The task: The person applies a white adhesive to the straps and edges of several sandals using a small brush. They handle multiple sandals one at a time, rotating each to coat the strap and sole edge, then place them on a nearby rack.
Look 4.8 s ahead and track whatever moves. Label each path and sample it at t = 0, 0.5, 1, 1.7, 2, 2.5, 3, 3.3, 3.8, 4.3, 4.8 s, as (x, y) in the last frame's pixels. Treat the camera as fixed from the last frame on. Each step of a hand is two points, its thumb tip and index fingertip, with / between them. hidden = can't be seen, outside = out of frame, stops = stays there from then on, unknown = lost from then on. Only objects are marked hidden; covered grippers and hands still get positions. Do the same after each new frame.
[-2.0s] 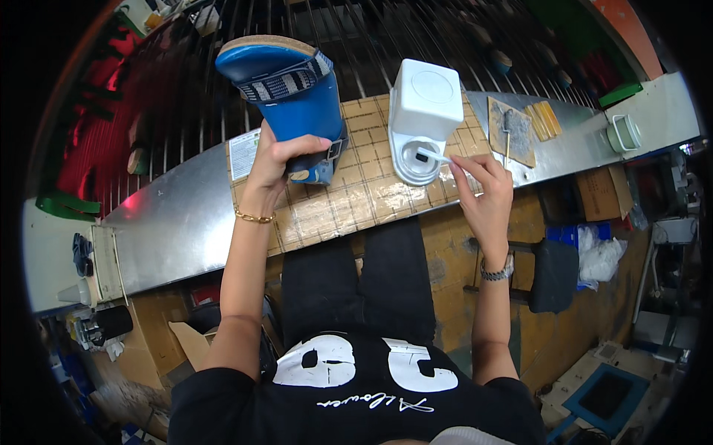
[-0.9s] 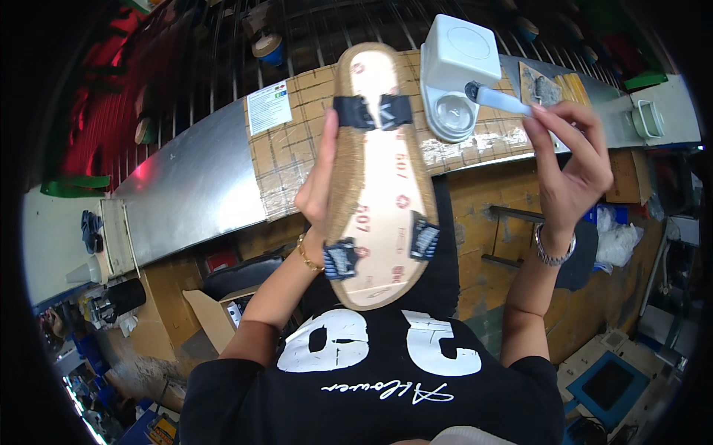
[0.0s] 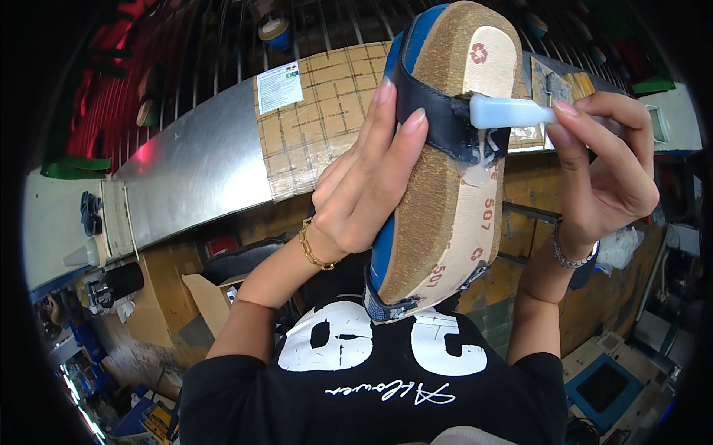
cork-soled sandal on blue last: (443, 167) (446, 172) (438, 169) (436, 159) (432, 164) (427, 160) (426, 163) (433, 170) (408, 141) (441, 167) (448, 174)
small pale blue glue brush: (515, 112) (519, 134) (523, 100) (510, 119) (502, 157) (488, 224) (466, 258) (464, 264) (480, 194) (516, 94) (525, 117)
left hand: (408, 154)/(407, 111) (412, 161)/(416, 117) (402, 149)/(390, 92) (401, 134)/(393, 83) (392, 134)/(386, 84) (388, 122)/(348, 58) (386, 116)/(344, 49) (392, 120)/(354, 54) (395, 110)/(334, 46) (401, 154)/(403, 97) (414, 157)/(415, 108)
right hand: (550, 125)/(560, 100) (556, 139)/(561, 115) (549, 135)/(550, 108) (540, 161)/(554, 137) (535, 161)/(540, 135) (512, 220)/(522, 194) (493, 255)/(502, 233) (497, 255)/(500, 223) (508, 186)/(521, 164) (550, 109)/(569, 85) (564, 122)/(573, 96)

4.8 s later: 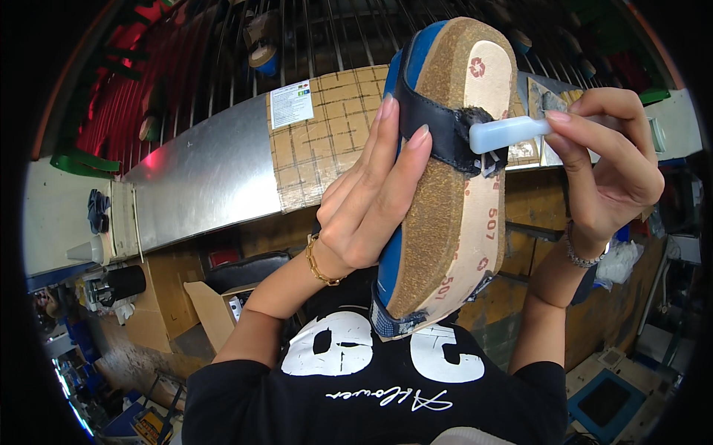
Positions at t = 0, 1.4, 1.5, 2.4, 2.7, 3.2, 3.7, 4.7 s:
cork-soled sandal on blue last: (446, 184) (397, 135) (399, 131) (387, 157) (354, 150) (398, 140) (413, 148) (388, 143)
small pale blue glue brush: (513, 131) (468, 203) (456, 192) (513, 128) (479, 125) (481, 146) (460, 154) (444, 196)
left hand: (416, 169)/(417, 125) (397, 119)/(325, 62) (395, 115)/(329, 57) (375, 130)/(338, 74) (339, 126)/(304, 81) (380, 122)/(348, 66) (408, 129)/(367, 56) (385, 120)/(327, 57)
right hand: (548, 134)/(552, 109) (487, 203)/(490, 181) (481, 197)/(486, 174) (521, 144)/(519, 127) (498, 132)/(499, 126) (498, 158)/(503, 139) (495, 171)/(502, 150) (466, 205)/(478, 181)

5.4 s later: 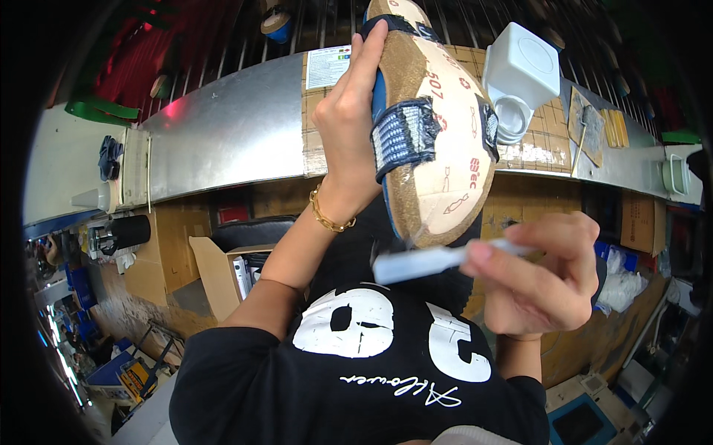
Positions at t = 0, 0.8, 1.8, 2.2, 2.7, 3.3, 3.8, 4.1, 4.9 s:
cork-soled sandal on blue last: (430, 117) (420, 148) (407, 157) (409, 140) (362, 102) (366, 135) (464, 166) (481, 164) (491, 171)
small pale blue glue brush: (426, 263) (471, 258) (476, 278) (432, 246) (534, 126) (525, 133) (533, 138) (525, 136) (545, 149)
left hand: (425, 102)/(382, 26) (426, 122)/(416, 59) (416, 120)/(409, 62) (406, 113)/(390, 50) (267, 76)/(319, 67) (306, 78)/(383, 74) (411, 86)/(481, 117) (420, 93)/(497, 126) (440, 114)/(496, 150)
right hand: (476, 248)/(481, 238) (486, 239)/(500, 216) (506, 244)/(516, 221) (462, 264)/(470, 241) (549, 138)/(551, 130) (535, 140)/(527, 150) (555, 158)/(570, 142) (556, 159)/(567, 143) (583, 161)/(593, 143)

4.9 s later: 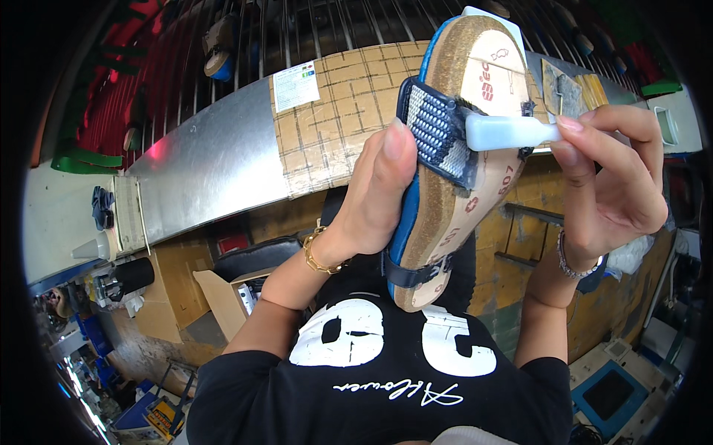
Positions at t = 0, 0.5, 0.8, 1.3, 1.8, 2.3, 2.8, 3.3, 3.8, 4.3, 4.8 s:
cork-soled sandal on blue last: (459, 167) (461, 172) (450, 164) (431, 152) (437, 154) (441, 175) (425, 165) (415, 164) (409, 159) (351, 125) (322, 121)
small pale blue glue brush: (513, 132) (510, 179) (506, 77) (479, 119) (488, 99) (480, 129) (462, 187) (461, 210) (456, 240) (449, 183) (435, 228)
left hand: (385, 125)/(466, 142) (386, 121)/(470, 134) (286, 94)/(467, 87) (329, 83)/(453, 85) (346, 84)/(452, 85) (348, 67)/(466, 81) (309, 68)/(454, 71) (311, 66)/(429, 60) (311, 65)/(426, 59) (226, 100)/(324, 46) (198, 128)/(259, 49)
right hand: (555, 137)/(561, 116) (546, 167)/(550, 140) (542, 110)/(539, 88) (501, 151)/(522, 129) (526, 126)/(534, 103) (518, 125)/(518, 104) (502, 173)/(498, 155) (504, 198)/(496, 173) (494, 231)/(490, 198) (477, 181)/(481, 156) (474, 218)/(473, 190)

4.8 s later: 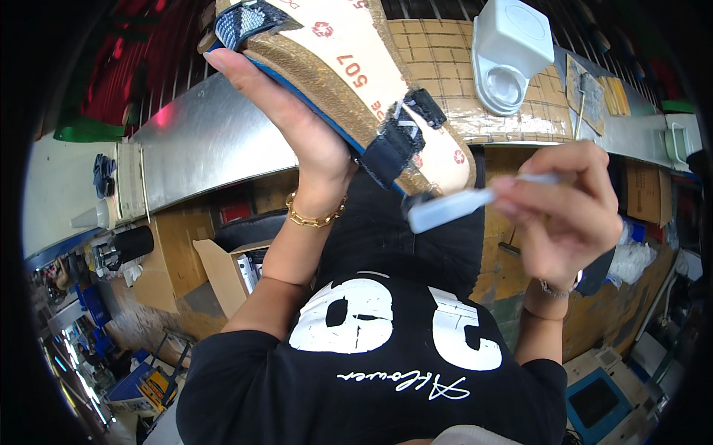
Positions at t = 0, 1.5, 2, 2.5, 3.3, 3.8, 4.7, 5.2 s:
cork-soled sandal on blue last: (340, 83) (424, 126) (407, 114) (415, 105) (346, 0) outside stops
small pale blue glue brush: (452, 208) (463, 240) (437, 229) (472, 11) (538, 104) (529, 122) (552, 113) (514, 94)
cork-soled sandal on teal last: hidden hidden hidden outside outside outside outside (361, 53)
left hand: (202, 85)/(275, 9) (353, 9)/(455, 32) (327, 12)/(440, 34) (351, 27)/(430, 46) outside outside/(349, 10) outside (351, 78)/(380, 12)
right hand: (493, 203)/(498, 171) (482, 223)/(486, 204) (472, 215)/(470, 195) (507, 39)/(506, 23) (539, 125)/(530, 111) (532, 137)/(527, 123) (564, 133)/(568, 122) (533, 110)/(533, 101)

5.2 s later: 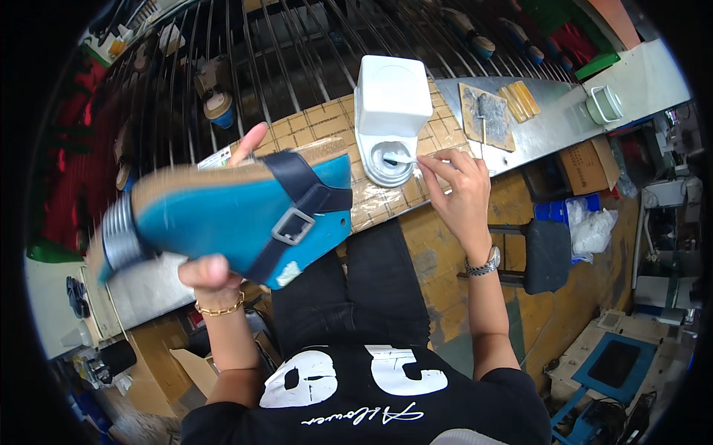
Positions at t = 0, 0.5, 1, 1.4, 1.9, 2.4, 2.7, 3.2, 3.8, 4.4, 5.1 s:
small pale blue glue brush: (403, 159) (409, 166) (406, 193) (385, 191) (411, 217) (415, 267) (398, 257) (392, 210) (398, 255) (389, 326) (376, 281)
cork-soled sandal on teal last: (228, 217) (213, 250) (348, 243) (356, 257) (361, 264) (357, 265) (334, 251) (340, 259) (337, 273) (314, 279) (326, 258)
left hand: (218, 262)/(250, 141) (267, 229)/(189, 179) (343, 231)/(284, 194) (312, 250)/(275, 183) (328, 255)/(297, 199) (315, 255)/(296, 195) (281, 242)/(272, 185) (276, 242)/(289, 182) (233, 251)/(248, 186) (265, 236)/(196, 193) (330, 225)/(252, 178)
right hand: (426, 167)/(424, 159) (424, 171)/(422, 172) (438, 204)/(442, 187) (437, 202)/(435, 181) (458, 215)/(451, 201) (453, 236)/(443, 220) (425, 254)/(424, 233) (437, 236)/(440, 218) (433, 242)/(426, 226) (424, 311)/(412, 305) (398, 259)/(371, 234)

